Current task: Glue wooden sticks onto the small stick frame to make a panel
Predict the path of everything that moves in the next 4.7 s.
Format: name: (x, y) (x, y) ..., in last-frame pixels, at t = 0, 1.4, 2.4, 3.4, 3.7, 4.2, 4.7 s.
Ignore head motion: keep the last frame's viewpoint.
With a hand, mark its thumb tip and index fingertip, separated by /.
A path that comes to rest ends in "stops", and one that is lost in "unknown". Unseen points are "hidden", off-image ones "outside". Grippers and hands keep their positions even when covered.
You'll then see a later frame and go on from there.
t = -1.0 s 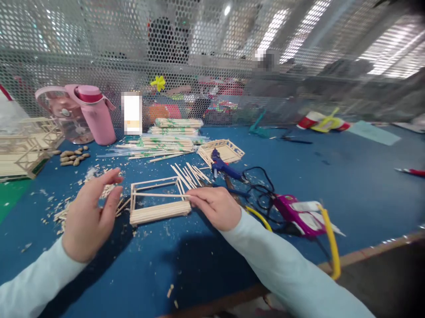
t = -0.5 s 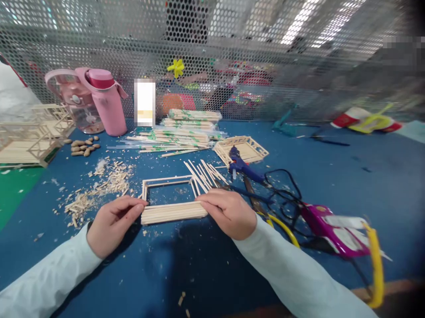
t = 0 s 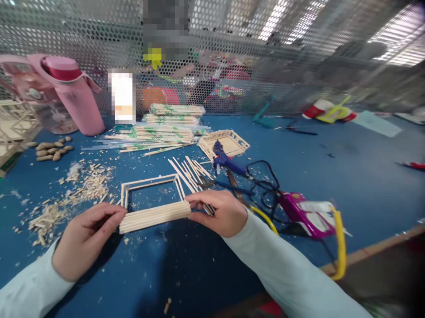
wooden stick: (157, 207) (150, 206) (115, 174) (105, 210) (106, 210) (107, 209) (86, 197)
blue hot glue gun: (226, 161) (226, 161) (233, 151) (223, 193) (223, 192) (222, 192) (172, 203)
left hand: (123, 215)/(125, 216) (128, 234)/(122, 216) (105, 186)/(109, 189) (120, 228)/(107, 229) (121, 229)/(108, 230) (122, 228)/(108, 229) (93, 207)/(103, 205)
right hand: (187, 214)/(184, 202) (197, 214)/(193, 181) (230, 156)/(229, 151) (232, 198)/(232, 210) (231, 197)/(237, 211) (231, 195)/(236, 210) (182, 208)/(181, 221)

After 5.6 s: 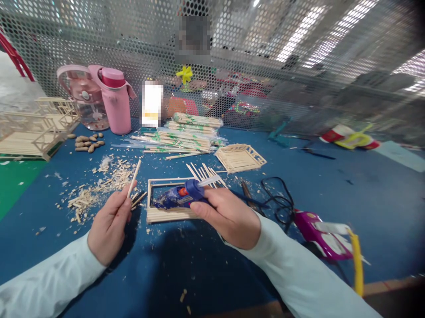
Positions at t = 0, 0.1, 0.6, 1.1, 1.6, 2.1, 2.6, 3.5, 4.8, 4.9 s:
wooden stick: (131, 187) (133, 188) (164, 195) (179, 203) (178, 205) stops
blue hot glue gun: (181, 195) (181, 196) (243, 160) (238, 164) (237, 165) (244, 167) stops
left hand: (131, 197)/(135, 183) (133, 197)/(134, 185) (150, 203)/(153, 200) (174, 203)/(174, 208) (171, 203)/(172, 209) (124, 191)/(127, 179) (151, 219)/(146, 206) (149, 237)/(137, 201) (149, 224)/(165, 201) (150, 220)/(170, 201)
right hand: (189, 201)/(180, 201) (188, 201)/(180, 203) (250, 164)/(252, 184) (245, 169)/(241, 160) (242, 170)/(238, 158) (251, 171)/(243, 160) (183, 222)/(172, 207) (209, 227)/(212, 200) (211, 220)/(208, 201) (211, 219)/(205, 201)

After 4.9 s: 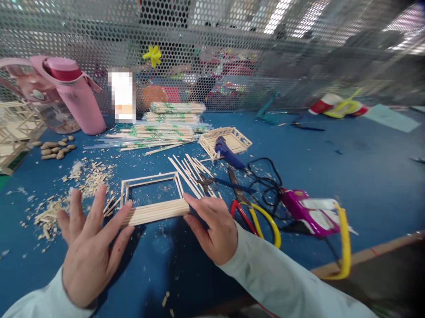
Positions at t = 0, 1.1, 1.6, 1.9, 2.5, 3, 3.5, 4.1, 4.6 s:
wooden stick: hidden hidden hidden hidden (175, 161) (174, 156) (162, 173) (158, 199) (156, 200)
left hand: (123, 224)/(137, 203) (113, 222)/(117, 205) (105, 199)/(106, 185) (109, 202)/(112, 191) (111, 201)/(113, 192) (119, 207)/(116, 194) (124, 209)/(123, 197) (121, 204)/(122, 195) (121, 206)/(121, 194)
right hand: (189, 214)/(182, 195) (248, 183)/(238, 190) (197, 196)/(205, 198) (200, 196)/(203, 200) (200, 185)/(197, 186) (194, 181)/(199, 188) (183, 187)/(189, 194) (191, 190)/(191, 197) (190, 192)/(190, 199)

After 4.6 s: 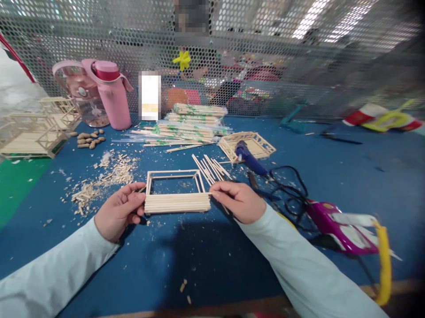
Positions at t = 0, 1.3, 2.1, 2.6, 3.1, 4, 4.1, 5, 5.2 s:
wooden stick: (179, 194) (180, 196) (179, 196) (179, 196) (178, 195) (199, 200) (197, 196) (223, 213) (226, 218)
blue-handled cutting pliers: (233, 184) (233, 184) (233, 184) (233, 184) (233, 184) (233, 184) (233, 181) (239, 142) (245, 154)
left hand: (151, 194)/(146, 186) (145, 203)/(147, 196) (144, 202)/(144, 194) (148, 209)/(147, 196) (149, 211)/(148, 197) (197, 204)/(193, 204) (194, 200)/(191, 201) (214, 212)/(214, 229) (218, 214)/(216, 230)
right hand: (213, 191)/(211, 198) (214, 193)/(211, 199) (213, 195)/(209, 198) (212, 195)/(209, 198) (211, 195)/(206, 198) (210, 206)/(199, 203) (228, 192)/(216, 186) (307, 187)/(285, 189) (279, 201)/(234, 160)

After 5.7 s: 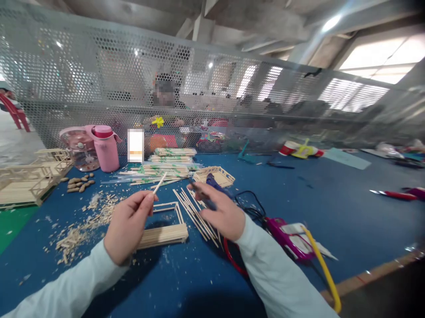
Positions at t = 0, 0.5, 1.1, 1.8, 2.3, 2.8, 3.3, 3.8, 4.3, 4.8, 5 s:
wooden stick: (155, 191) (162, 199) (166, 206) (162, 206) (163, 221) (162, 230) (164, 218) (160, 227) stops
blue-handled cutting pliers: (204, 198) (181, 212) (177, 213) (169, 214) (191, 201) (199, 212) stops
left hand: (155, 195)/(157, 203) (159, 200)/(164, 209) (164, 210)/(164, 227) (167, 210)/(164, 230) (173, 223)/(166, 239) (158, 234)/(171, 211) (153, 222)/(159, 206) (131, 217)/(130, 219) (133, 225)/(134, 229) (135, 232)/(136, 234) (135, 232)/(136, 234)
right hand: (202, 210)/(187, 186) (189, 225)/(172, 206) (184, 228)/(171, 206) (181, 226)/(172, 207) (197, 215)/(187, 210) (199, 217)/(205, 199) (189, 219)/(181, 221) (185, 218)/(177, 220) (184, 220)/(175, 224) (185, 237)/(178, 212) (181, 234)/(176, 222)

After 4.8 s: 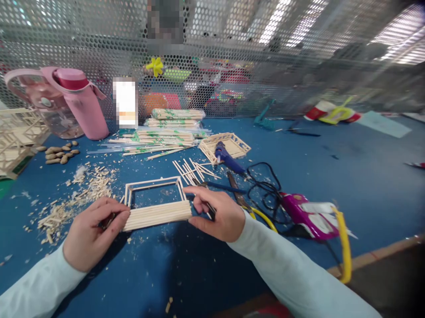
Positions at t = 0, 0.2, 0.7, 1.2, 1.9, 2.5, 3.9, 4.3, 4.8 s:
wooden stick: (159, 206) (158, 205) (156, 205) (159, 204) (159, 204) (159, 204) (164, 202) (142, 178) (115, 207)
blue hot glue gun: (228, 160) (228, 160) (228, 160) (228, 160) (228, 160) (228, 160) (235, 171) (232, 185) (222, 186)
left hand: (127, 214)/(129, 215) (127, 214)/(130, 215) (120, 205)/(116, 193) (119, 213)/(119, 204) (123, 223)/(125, 211) (159, 223)/(164, 214) (163, 203)/(161, 207) (141, 185)/(141, 189) (113, 213)/(115, 209)
right hand: (189, 218)/(181, 190) (184, 216)/(178, 200) (185, 213)/(178, 199) (186, 214)/(179, 199) (185, 214)/(180, 200) (183, 218)/(177, 203) (241, 181)/(227, 189) (242, 192)/(232, 200) (229, 192)/(230, 201)

